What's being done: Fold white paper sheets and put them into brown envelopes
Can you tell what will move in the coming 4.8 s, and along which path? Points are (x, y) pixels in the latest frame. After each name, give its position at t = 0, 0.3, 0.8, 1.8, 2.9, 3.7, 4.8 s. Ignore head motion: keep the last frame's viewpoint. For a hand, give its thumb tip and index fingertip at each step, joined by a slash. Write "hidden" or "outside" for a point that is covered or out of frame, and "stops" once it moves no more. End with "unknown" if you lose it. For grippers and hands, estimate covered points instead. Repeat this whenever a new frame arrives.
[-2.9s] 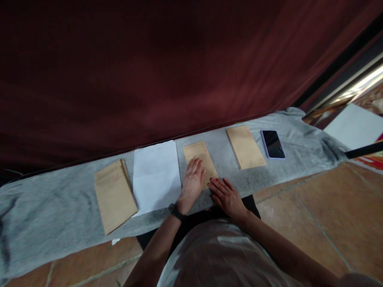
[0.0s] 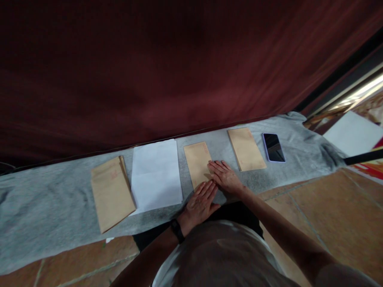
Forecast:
left hand: (220, 207)/(218, 188) (220, 207)/(219, 187) (220, 206)/(218, 188) (211, 165)/(210, 155) (218, 201)/(215, 182) (203, 198)/(205, 188) (205, 182)/(201, 185)
right hand: (212, 176)/(207, 166) (207, 163)/(204, 154) (210, 175)/(205, 165) (221, 195)/(213, 186) (221, 194)/(213, 186) (220, 186)/(217, 179) (212, 181)/(209, 180)

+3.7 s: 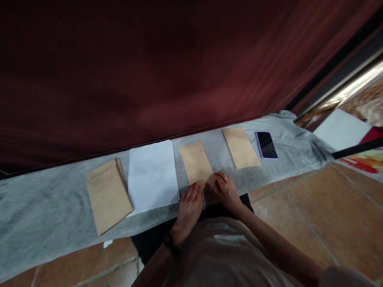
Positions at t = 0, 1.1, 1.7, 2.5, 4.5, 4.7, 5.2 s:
brown envelope: (197, 165) (199, 161) (204, 161) (205, 160) (207, 154) (209, 158) (206, 162)
left hand: (200, 197)/(202, 187) (201, 180)/(198, 184) (214, 193)/(213, 178) (213, 168)/(212, 157) (211, 176)/(210, 176) (209, 178)/(208, 180) (201, 180)/(200, 180)
right hand: (216, 184)/(213, 177) (208, 179)/(206, 178) (221, 176)/(218, 169) (213, 194)/(210, 180) (219, 172)/(215, 179) (215, 178)/(212, 182) (216, 195)/(212, 182)

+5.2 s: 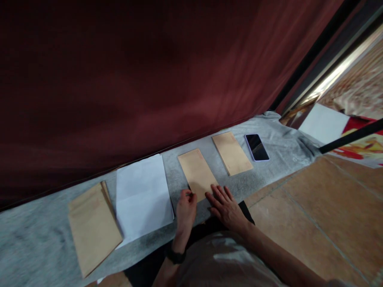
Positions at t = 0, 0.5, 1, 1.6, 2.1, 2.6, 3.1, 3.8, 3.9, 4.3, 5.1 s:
brown envelope: (198, 173) (198, 171) (198, 171) (198, 173) (198, 171) (194, 173) (206, 161) (233, 152) stops
left hand: (195, 194)/(194, 194) (208, 174)/(204, 162) (210, 178)/(209, 167) (214, 215)/(211, 195) (213, 215)/(210, 195) (195, 199)/(196, 197) (204, 196)/(203, 194) (201, 202)/(202, 201) (202, 203)/(203, 201) (203, 203)/(204, 202) (195, 210)/(200, 205)
right hand: (213, 208)/(207, 195) (212, 208)/(206, 195) (212, 208)/(207, 195) (221, 192)/(218, 184) (215, 189)/(216, 187) (213, 191)/(214, 191) (219, 185)/(218, 190) (240, 168)/(242, 174) (240, 168)/(240, 174) (239, 168)/(239, 174) (239, 171)/(238, 178)

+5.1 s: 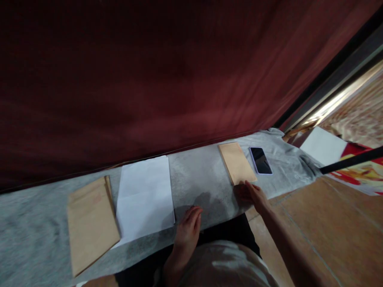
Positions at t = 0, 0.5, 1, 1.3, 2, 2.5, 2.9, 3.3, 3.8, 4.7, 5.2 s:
white paper sheet: (145, 198) (145, 198) (146, 198) (161, 199) (203, 187) (200, 184) stops
left hand: (197, 215)/(202, 211) (174, 215)/(161, 204) (169, 216)/(168, 208) (179, 215)/(181, 209) (203, 206)/(200, 194) (195, 204)/(193, 191) (199, 192)/(197, 179) (203, 174)/(202, 165) (201, 205)/(201, 190) (211, 218)/(207, 198) (208, 226)/(209, 205)
right hand: (243, 181)/(241, 188) (224, 198)/(222, 199) (224, 199)/(221, 197) (221, 199)/(218, 198) (217, 187)/(215, 185) (217, 188)/(217, 176) (210, 200)/(207, 187) (208, 200)/(207, 186) (206, 196)/(205, 184) (202, 185)/(200, 174) (215, 212)/(212, 196)

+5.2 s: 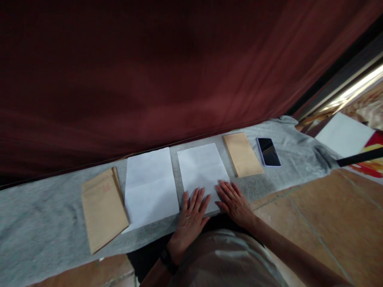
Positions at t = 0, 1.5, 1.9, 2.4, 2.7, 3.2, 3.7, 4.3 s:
white paper sheet: (203, 176) (203, 176) (203, 176) (203, 176) (205, 177) (208, 184) (206, 185) (204, 177)
left hand: (212, 216)/(212, 197) (205, 160)/(198, 150) (209, 198)/(210, 184) (201, 215)/(206, 200) (198, 214)/(204, 200) (195, 222)/(203, 215) (183, 223)/(198, 214) (188, 199)/(190, 201)
right hand: (218, 203)/(215, 188) (218, 210)/(216, 192) (218, 210)/(215, 193) (221, 210)/(213, 198) (225, 209)/(216, 198) (234, 208)/(224, 204) (237, 211)/(228, 203) (231, 190)/(229, 189)

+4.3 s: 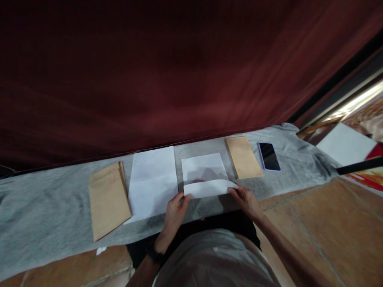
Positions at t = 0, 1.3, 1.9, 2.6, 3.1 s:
white paper sheet: (205, 177) (201, 170) stops
left hand: (189, 195)/(190, 198) (185, 170)/(183, 173) (185, 169)/(183, 171) (206, 177)/(202, 166) (200, 177)/(200, 166)
right hand: (230, 190)/(228, 190) (219, 164)/(222, 158) (204, 175)/(203, 165) (205, 177)/(202, 166) (203, 170)/(201, 161)

